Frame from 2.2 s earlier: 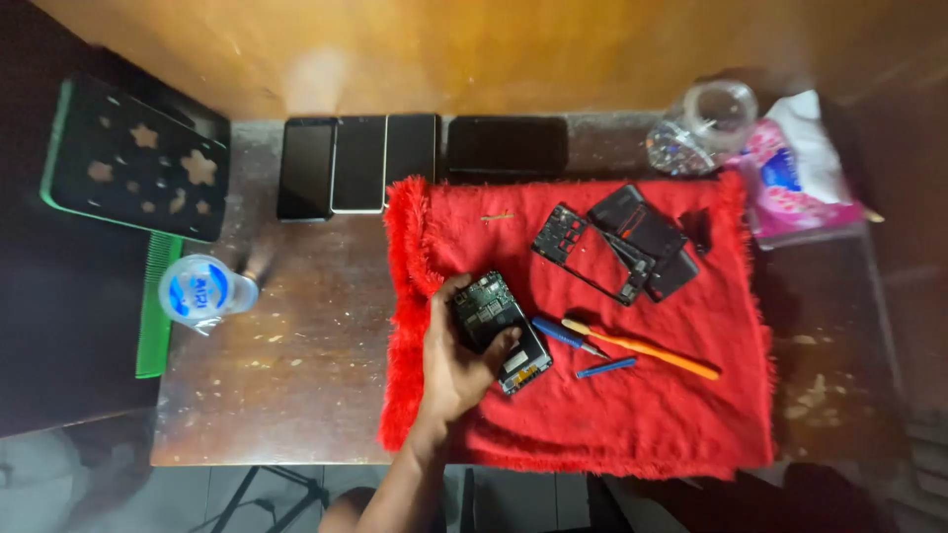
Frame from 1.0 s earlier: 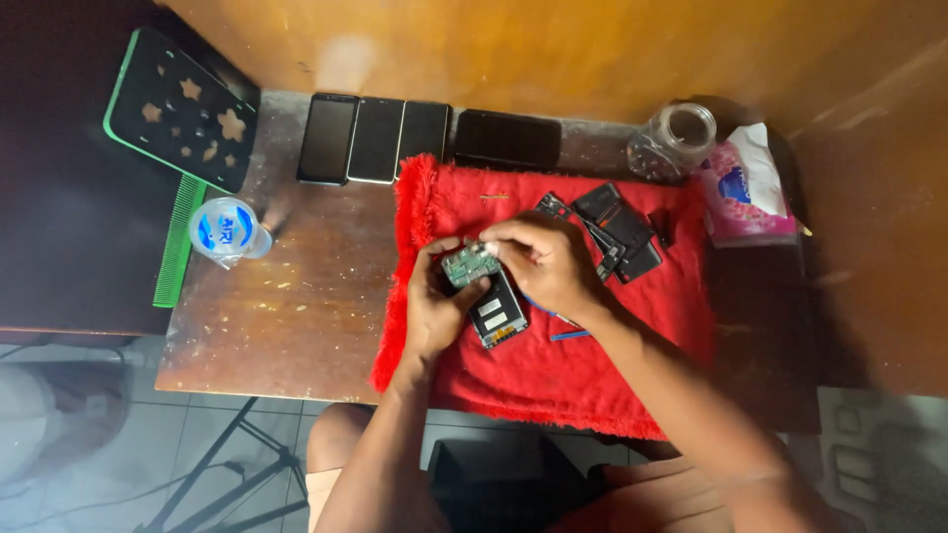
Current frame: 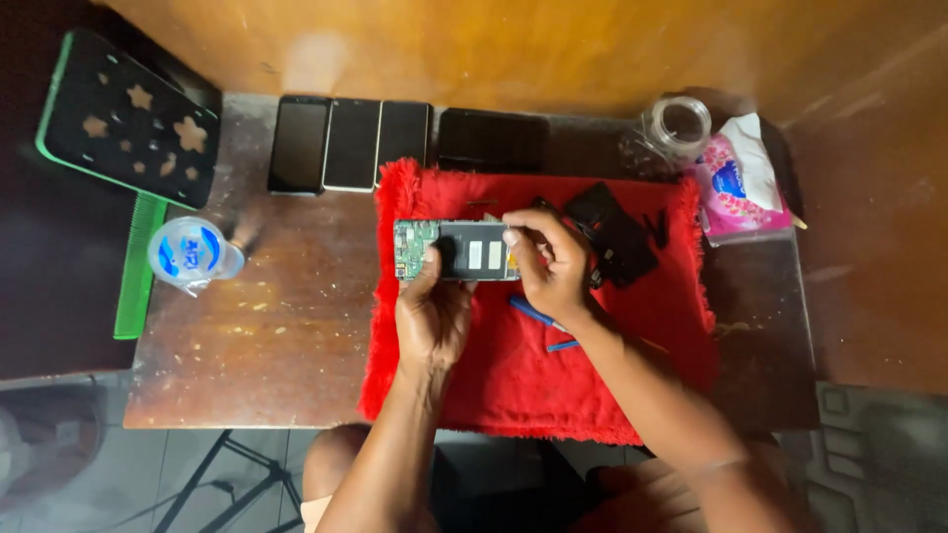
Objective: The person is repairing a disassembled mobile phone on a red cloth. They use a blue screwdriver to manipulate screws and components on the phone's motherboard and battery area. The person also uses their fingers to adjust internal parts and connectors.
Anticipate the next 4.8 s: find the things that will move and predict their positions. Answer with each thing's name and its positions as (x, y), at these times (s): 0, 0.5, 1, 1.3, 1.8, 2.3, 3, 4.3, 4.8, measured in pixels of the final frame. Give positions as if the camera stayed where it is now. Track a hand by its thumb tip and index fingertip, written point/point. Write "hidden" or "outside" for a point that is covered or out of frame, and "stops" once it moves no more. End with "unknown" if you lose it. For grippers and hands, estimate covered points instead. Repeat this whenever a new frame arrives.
opened phone with green motherboard: (458, 250) (502, 296) (500, 291) (483, 263) (502, 282) (511, 292) (483, 291) (505, 275) (500, 267)
tiny flex cable strip: (493, 219) (509, 251) (519, 237) (524, 207) hidden hidden (482, 249) (509, 245) (551, 224)
left hand: (437, 244)/(440, 230) (494, 312)/(494, 271) (500, 307)/(500, 275) (505, 286)/(486, 236) (500, 261)/(494, 222) (497, 260)/(500, 243) (474, 251)/(479, 251) (490, 271)/(461, 212) (478, 282)/(470, 206)
right hand: (507, 230)/(503, 223) (529, 233)/(527, 228) (531, 232)/(520, 227) (547, 229)/(541, 212) (557, 235)/(547, 232) (547, 241)/(538, 240) (552, 231)/(566, 240) (523, 252)/(513, 246) (551, 240)/(551, 232)

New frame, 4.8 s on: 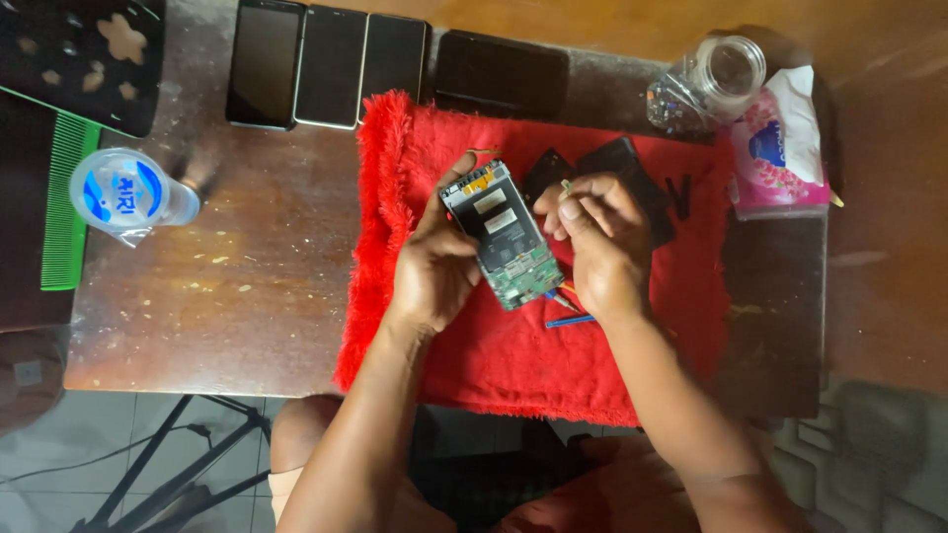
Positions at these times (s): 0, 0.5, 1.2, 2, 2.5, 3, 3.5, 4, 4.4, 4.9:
tiny flex cable strip: (566, 188) (563, 185) (523, 200) (524, 201) (521, 204) (521, 205) (520, 207) (515, 209) (516, 206) hidden
left hand: (474, 253)/(469, 158) (494, 255)/(485, 195) (485, 231)/(485, 199) (490, 221)/(477, 188) (486, 220)/(478, 195) (485, 219)/(478, 194) (489, 219)/(480, 195) (492, 223)/(482, 200) (488, 219)/(480, 197) (488, 223)/(488, 211)
right hand: (563, 208)/(564, 198) (547, 207)/(556, 199) (526, 224)/(540, 204) (547, 208)/(565, 198) (549, 209)/(566, 197) (550, 212)/(567, 200) (548, 211)/(566, 201) (542, 218)/(563, 211) (539, 218)/(555, 211) (536, 213)/(537, 202)

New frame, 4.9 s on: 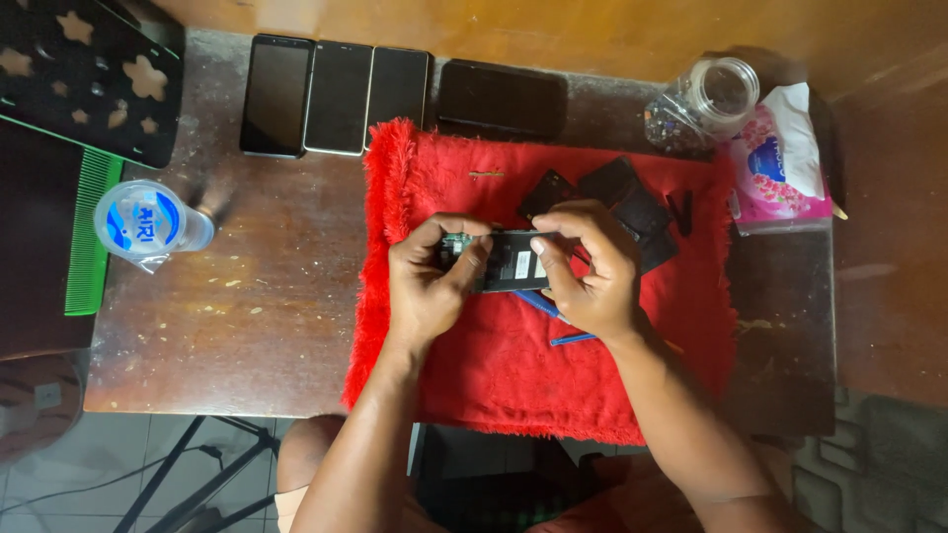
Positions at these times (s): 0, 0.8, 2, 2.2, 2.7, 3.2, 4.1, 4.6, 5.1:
left hand: (489, 242)/(489, 231) (478, 238)/(474, 226) (494, 258)/(476, 227) (496, 255)/(482, 228) (501, 255)/(491, 232) (502, 254)/(492, 234) (500, 246)/(500, 236) (483, 235)/(483, 231) (505, 248)/(482, 199)
right hand: (535, 231)/(536, 221) (522, 245)/(517, 230) (525, 249)/(529, 251) (520, 253)/(523, 246) (518, 244)/(523, 245) (531, 246)/(519, 246) (527, 246)/(527, 247) (521, 247)/(521, 231) (549, 230)/(544, 232)

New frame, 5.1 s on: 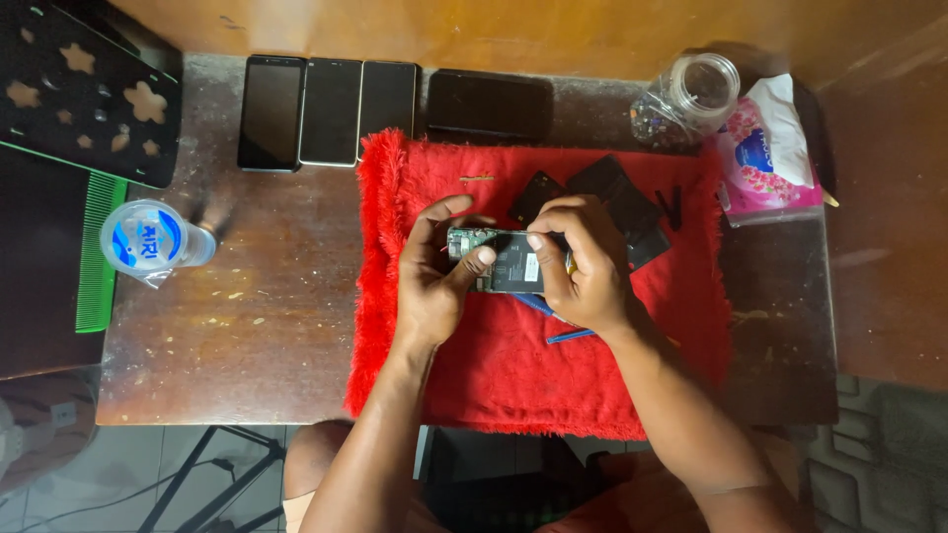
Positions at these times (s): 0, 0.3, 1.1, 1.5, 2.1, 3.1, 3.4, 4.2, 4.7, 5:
opened phone with green motherboard: (508, 261) (510, 260) (509, 249) (510, 249) (508, 249) (506, 252) (493, 252) (463, 247) (444, 261) (435, 262)
left hand: (495, 249)/(471, 202) (507, 264)/(483, 233) (501, 253)/(481, 243) (501, 254)/(481, 245) (500, 253)/(479, 238) (472, 249)/(468, 219) (455, 239)/(449, 209) (429, 237)/(412, 205) (415, 238)/(396, 202) (424, 240)/(415, 219)
right hand: (536, 229)/(532, 231) (538, 236)/(538, 245) (539, 248)/(542, 258) (538, 248)/(541, 259) (532, 242)/(534, 251) (542, 231)/(543, 236) (539, 233)/(540, 238) (524, 232)/(517, 229) (527, 228)/(524, 222) (583, 228)/(580, 213)

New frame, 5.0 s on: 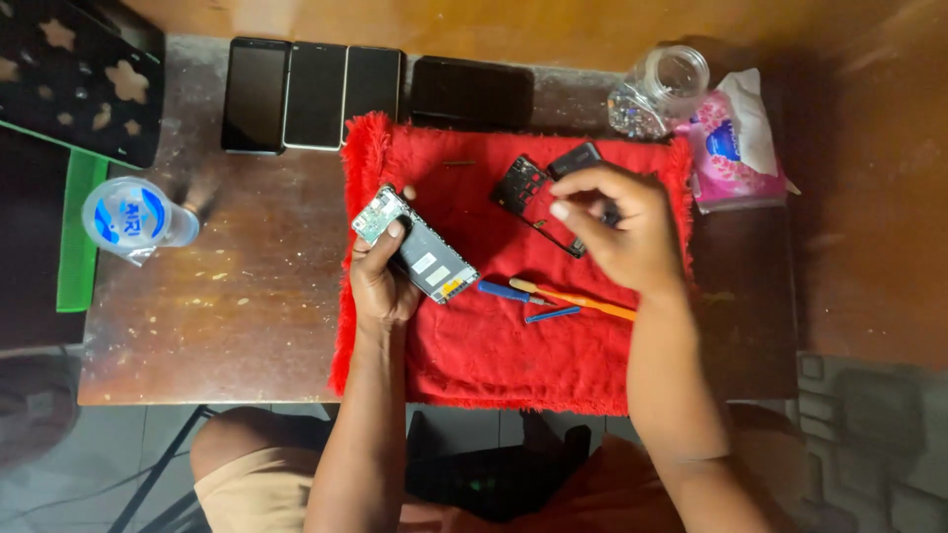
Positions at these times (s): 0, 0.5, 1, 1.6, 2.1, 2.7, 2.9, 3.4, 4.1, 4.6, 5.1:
opened phone with green motherboard: (415, 244) (410, 253) (424, 298) (424, 293) (423, 292) (423, 294) (423, 293) (426, 296) (429, 298) stops
blue screwdriver: (511, 293) (491, 290) (497, 269) (464, 257) (462, 255) (466, 256) (462, 258) (459, 271) stops
left hand: (404, 222)/(395, 203) (410, 226)/(398, 208) (427, 276)/(414, 240) (428, 267)/(422, 255) (430, 266)/(426, 255) (440, 269)/(435, 249) (436, 267)/(432, 250) (437, 269)/(434, 256) (440, 275)/(436, 260) stops
right hand: (555, 209)/(552, 195) (482, 300)/(482, 283) (516, 277)/(525, 260) (472, 261)/(476, 246) (471, 260)/(474, 243) (457, 262)/(471, 244) (462, 260)/(461, 247) (457, 275)/(446, 248) (451, 281)/(447, 257) stops

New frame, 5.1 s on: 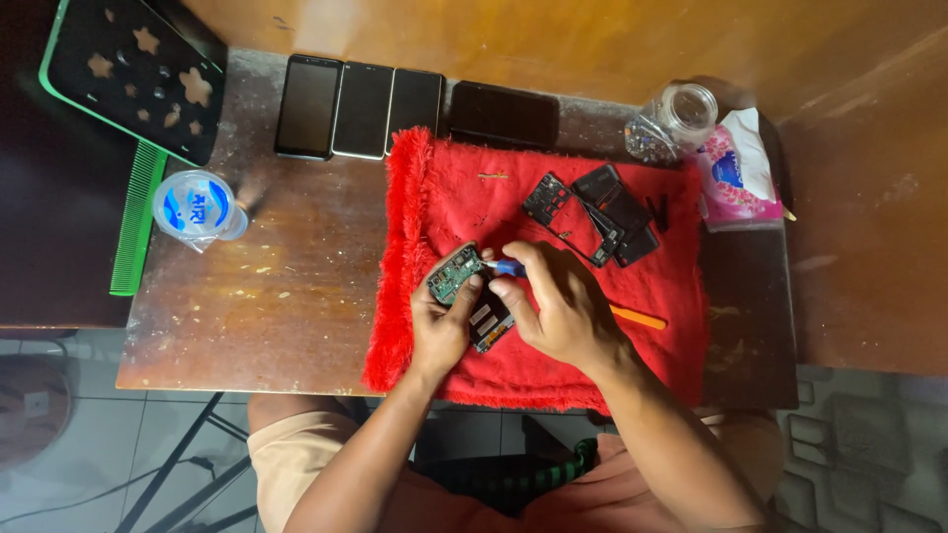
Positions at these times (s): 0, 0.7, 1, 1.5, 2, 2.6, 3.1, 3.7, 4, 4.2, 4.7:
opened phone with green motherboard: (472, 298) (473, 297) (473, 297) (473, 298) (462, 298) (462, 298) (462, 298) (459, 292) (459, 283) (472, 274) (446, 275)
blue screwdriver: (510, 268) (511, 266) (510, 268) (514, 270) (537, 294) (527, 317) stops
left hand: (484, 276)/(479, 257) (484, 277)/(478, 255) (486, 276)/(480, 255) (485, 274)/(475, 246) (444, 260)/(426, 245) (442, 247)/(431, 252) (438, 251)/(430, 253) (428, 249)/(423, 256) (429, 253)/(425, 255) (440, 257)/(432, 232) (422, 261)/(408, 240)
right hand: (502, 278)/(498, 255) (499, 280)/(501, 254) (505, 276)/(502, 250) (512, 273)/(506, 259) (531, 298)/(541, 299) (534, 265)/(537, 264) (519, 236)/(523, 232) (484, 288)/(484, 293) (483, 285)/(481, 291) (502, 267)/(500, 270) (537, 246)/(539, 235)

